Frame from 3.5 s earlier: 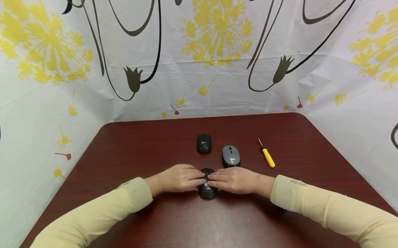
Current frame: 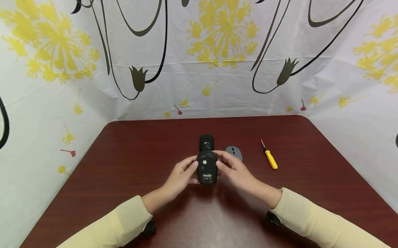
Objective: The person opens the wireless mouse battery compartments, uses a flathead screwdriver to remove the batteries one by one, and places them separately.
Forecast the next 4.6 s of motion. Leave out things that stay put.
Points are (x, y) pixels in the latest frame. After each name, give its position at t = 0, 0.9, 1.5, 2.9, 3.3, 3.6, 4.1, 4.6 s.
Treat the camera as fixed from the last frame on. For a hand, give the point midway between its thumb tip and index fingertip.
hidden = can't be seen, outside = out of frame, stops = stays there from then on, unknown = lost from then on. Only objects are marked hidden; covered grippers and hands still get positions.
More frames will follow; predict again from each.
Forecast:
left hand: (204, 160) (206, 167) (206, 167) stops
right hand: (217, 157) (216, 160) (213, 158) (210, 165) (210, 165) (210, 164) (210, 160) (213, 156)

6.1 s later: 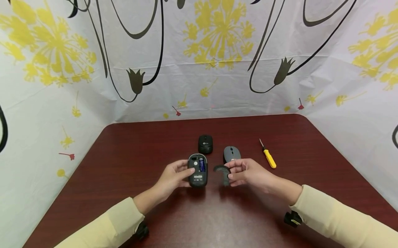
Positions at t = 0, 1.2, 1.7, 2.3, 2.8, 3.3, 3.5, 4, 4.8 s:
black battery cover: (225, 172) (221, 190) stops
right hand: (229, 172) (228, 189) (228, 190) (228, 191) (228, 188) (229, 178) (233, 171) (249, 152) (272, 146)

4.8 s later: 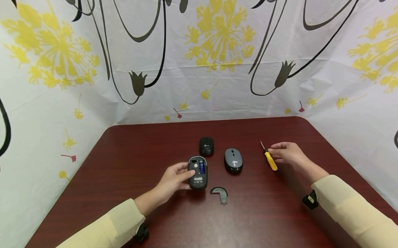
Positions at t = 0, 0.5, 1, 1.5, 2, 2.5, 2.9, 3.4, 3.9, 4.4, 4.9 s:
yellow-handled flathead screwdriver: (268, 156) (268, 155) (268, 155) (268, 152) (263, 143) (252, 142) (245, 142) (242, 142) (236, 143) (225, 144) (220, 147)
right hand: (273, 149) (272, 157) (273, 160) (273, 155) (269, 145) (262, 142) (257, 138) (251, 134) (243, 132) (232, 133) (226, 137)

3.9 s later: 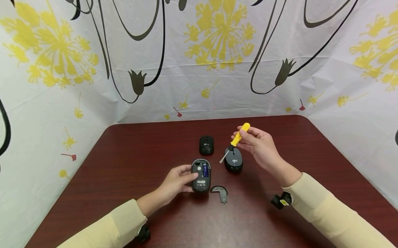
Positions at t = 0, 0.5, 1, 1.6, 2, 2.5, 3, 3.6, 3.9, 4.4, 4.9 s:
black wireless mouse: (201, 176) (202, 177) (203, 177) (203, 177) (204, 179) (205, 181) stops
yellow-handled flathead screwdriver: (235, 142) (224, 143) (219, 146) (212, 152) (209, 153) (210, 149) (211, 146) (211, 147) (210, 148) stops
right hand: (242, 131) (231, 132) (225, 136) (214, 146) (211, 150) (210, 140) (212, 135) (212, 137) (211, 138) (210, 140) (209, 142)

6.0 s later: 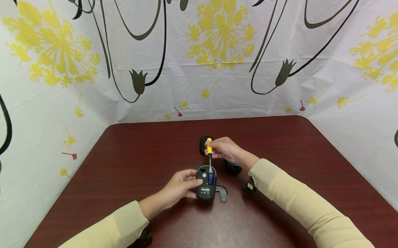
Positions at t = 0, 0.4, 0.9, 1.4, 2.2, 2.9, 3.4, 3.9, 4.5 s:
yellow-handled flathead screwdriver: (210, 152) (211, 147) (212, 145) (210, 148) (212, 145) (220, 136) (240, 136) (258, 139) (262, 145)
right hand: (210, 145) (211, 136) (214, 133) (212, 138) (214, 135) (224, 123) (242, 122) (260, 125) (266, 135)

